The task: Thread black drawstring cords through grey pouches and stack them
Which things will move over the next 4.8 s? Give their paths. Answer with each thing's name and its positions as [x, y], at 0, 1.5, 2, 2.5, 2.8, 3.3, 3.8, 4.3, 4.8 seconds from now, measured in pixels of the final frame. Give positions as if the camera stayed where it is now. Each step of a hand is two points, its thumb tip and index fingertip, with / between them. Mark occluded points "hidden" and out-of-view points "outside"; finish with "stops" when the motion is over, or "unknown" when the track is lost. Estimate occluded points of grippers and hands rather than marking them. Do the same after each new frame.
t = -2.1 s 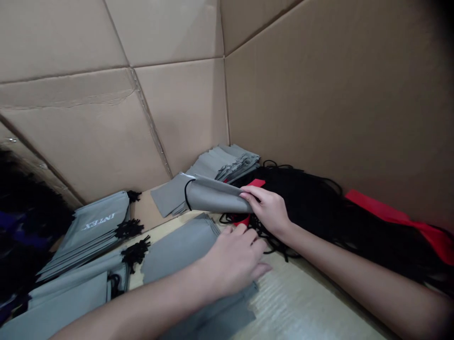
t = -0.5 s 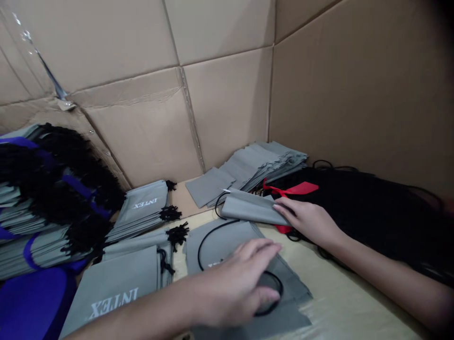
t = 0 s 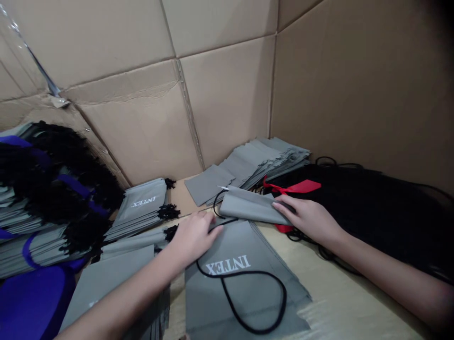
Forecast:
grey drawstring pouch: [252, 207] [251, 212] [252, 208] [243, 209] [239, 207] [234, 205] [229, 203] [236, 208] [236, 208]
black drawstring cord: [245, 274] [225, 272] [255, 247] [256, 255] [253, 252] [220, 256] [209, 253] stops
long metal threading needle: [238, 192] [237, 206] [235, 202] [261, 211] [280, 206] [303, 188] [321, 184] [337, 191] [328, 194]
left hand: [223, 228]/[216, 226] [214, 201]/[216, 202] [191, 190]/[177, 180] [219, 214]/[212, 216] [216, 211]/[208, 213] [209, 207]/[202, 210] [205, 204]/[198, 208] [212, 210]/[206, 216] [213, 213]/[206, 219]
right hand: [276, 205]/[275, 206] [281, 214]/[272, 210] [289, 212]/[271, 205] [285, 212]/[274, 209] [296, 200]/[294, 207] [343, 178]/[334, 180] [376, 174]/[372, 178] [272, 210]/[266, 210] [277, 202]/[273, 206]

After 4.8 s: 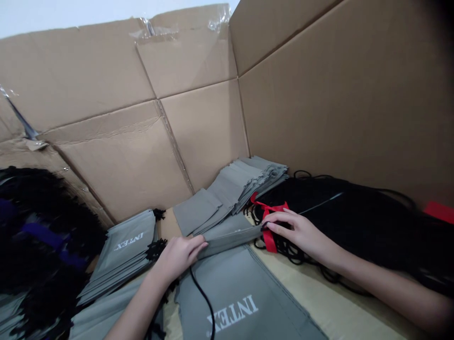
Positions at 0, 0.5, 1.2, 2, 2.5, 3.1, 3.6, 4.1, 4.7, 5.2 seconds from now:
black drawstring cord: [207, 300] [205, 300] [203, 319] [260, 270] stops
long metal threading needle: [309, 209] [304, 212] [306, 222] [302, 231] [303, 237] [308, 243] [306, 242] [302, 242] [304, 242] [309, 246]
left hand: [205, 244]/[199, 252] [203, 243]/[198, 245] [221, 252]/[231, 235] [226, 249]/[229, 255] [228, 253]/[225, 265] [227, 249]/[224, 263] [227, 251]/[223, 264] [226, 248]/[233, 255] [227, 250]/[232, 257] [231, 255]/[224, 264]
right hand: [266, 223]/[264, 227] [283, 223]/[274, 223] [283, 232]/[262, 232] [278, 237]/[254, 239] [279, 244]/[255, 246] [283, 245]/[257, 247] [280, 245]/[256, 247] [279, 245]/[256, 246] [279, 247]/[255, 246] [281, 249]/[254, 247]

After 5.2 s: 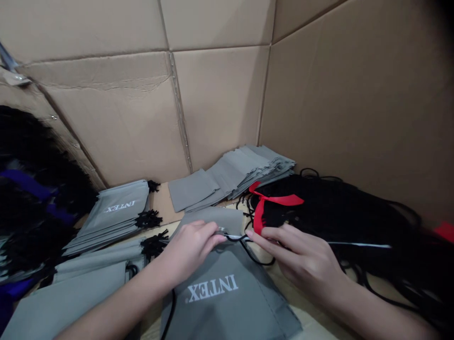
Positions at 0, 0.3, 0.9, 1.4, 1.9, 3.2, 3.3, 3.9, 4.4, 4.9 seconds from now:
grey drawstring pouch: [216, 221] [219, 221] [234, 227] [236, 227] [229, 226] [221, 233] [223, 231] [226, 230] stops
black drawstring cord: [250, 255] [251, 255] [256, 261] [255, 259] [253, 257] [258, 264] [255, 265] [251, 259] stops
long metal threading needle: [309, 242] [312, 243] [353, 261] [341, 262] [301, 252] [296, 245] [307, 243] [318, 252] [325, 248] [322, 248]
left hand: [224, 236]/[214, 243] [218, 234]/[212, 244] [215, 241]/[221, 246] [215, 241]/[220, 245] [217, 242]/[227, 239] [230, 249]/[228, 248] [225, 241]/[220, 247] [217, 234]/[208, 248] stops
right hand: [278, 240]/[250, 234] [277, 242]/[252, 233] [284, 261]/[267, 251] [281, 263]/[263, 248] [280, 253]/[257, 245] [288, 243]/[263, 244] [288, 242]/[263, 241] [293, 249]/[268, 244] [297, 244]/[268, 239] [295, 244]/[266, 238]

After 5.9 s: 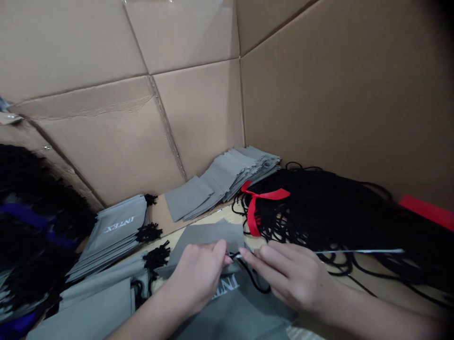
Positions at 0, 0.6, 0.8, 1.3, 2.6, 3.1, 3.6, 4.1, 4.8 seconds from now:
grey drawstring pouch: [206, 238] [199, 230] [192, 234] [194, 238] [209, 241] [218, 234] [214, 233] [221, 221] [216, 222]
black drawstring cord: [253, 279] [239, 261] [243, 263] [242, 261] [235, 251] [245, 250] [249, 248] [259, 243] [263, 247]
long metal threading needle: [316, 252] [272, 229] [274, 236] [265, 245] [241, 234] [235, 224] hidden hidden hidden
left hand: [224, 251]/[220, 264] [208, 235]/[203, 243] [212, 243]/[207, 252] [220, 250]/[215, 256] [215, 237]/[206, 242] [208, 234]/[192, 239] [204, 233]/[191, 233] [182, 216]/[189, 203] [174, 199]/[172, 210]
right hand: [260, 262]/[243, 252] [261, 232]/[255, 232] [267, 232]/[260, 241] [248, 248]/[246, 249] [266, 234]/[259, 243] [250, 227]/[241, 222] [249, 221]/[248, 231] [258, 211]/[254, 212] [252, 210]/[261, 228]

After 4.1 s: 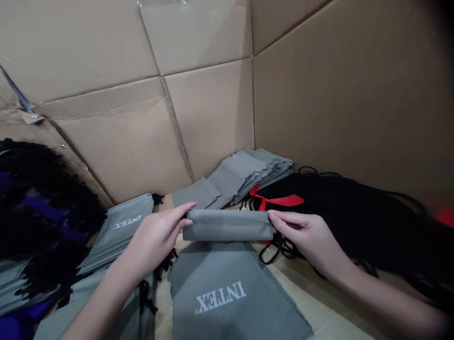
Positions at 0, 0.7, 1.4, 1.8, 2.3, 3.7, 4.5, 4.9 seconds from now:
grey drawstring pouch: [228, 226] [224, 227] [227, 227] [230, 218] [240, 219] [232, 225] [235, 216] [236, 214]
black drawstring cord: [270, 253] [274, 257] [273, 257] [179, 200] [183, 206] [183, 218] [189, 211] [190, 210]
left hand: [189, 219]/[196, 206] [182, 201]/[179, 213] [182, 205]/[180, 221] [185, 205]/[190, 201] [174, 203]/[170, 208] [192, 213]/[194, 208] [188, 207]/[186, 216] [189, 206]/[189, 213]
right hand: [269, 218]/[264, 218] [262, 217]/[272, 236] [262, 217]/[274, 236] [266, 212]/[268, 226] [274, 207]/[275, 218] [268, 216]/[265, 221] [278, 216]/[273, 211] [281, 220]/[275, 214]

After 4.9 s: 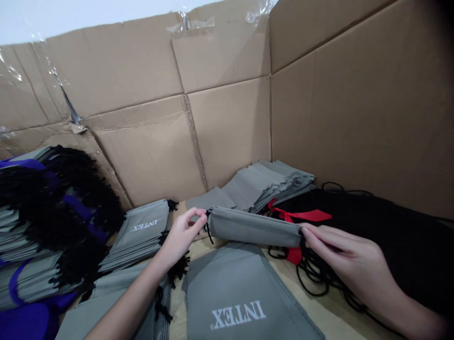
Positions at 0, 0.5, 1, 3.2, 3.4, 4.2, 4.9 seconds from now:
black drawstring cord: [208, 219] [208, 219] [208, 220] [202, 206] [203, 200] [207, 208] [206, 220]
left hand: [207, 216]/[206, 222] [206, 214]/[205, 220] [207, 216]/[207, 217] [193, 212]/[194, 217] [186, 206]/[186, 208] [201, 215]/[210, 226] [206, 221]/[210, 225]
right hand: [304, 238]/[297, 232] [304, 241]/[298, 237] [304, 243]/[297, 238] [302, 222]/[296, 221] [303, 221]/[299, 226] [296, 224]/[302, 239] unknown

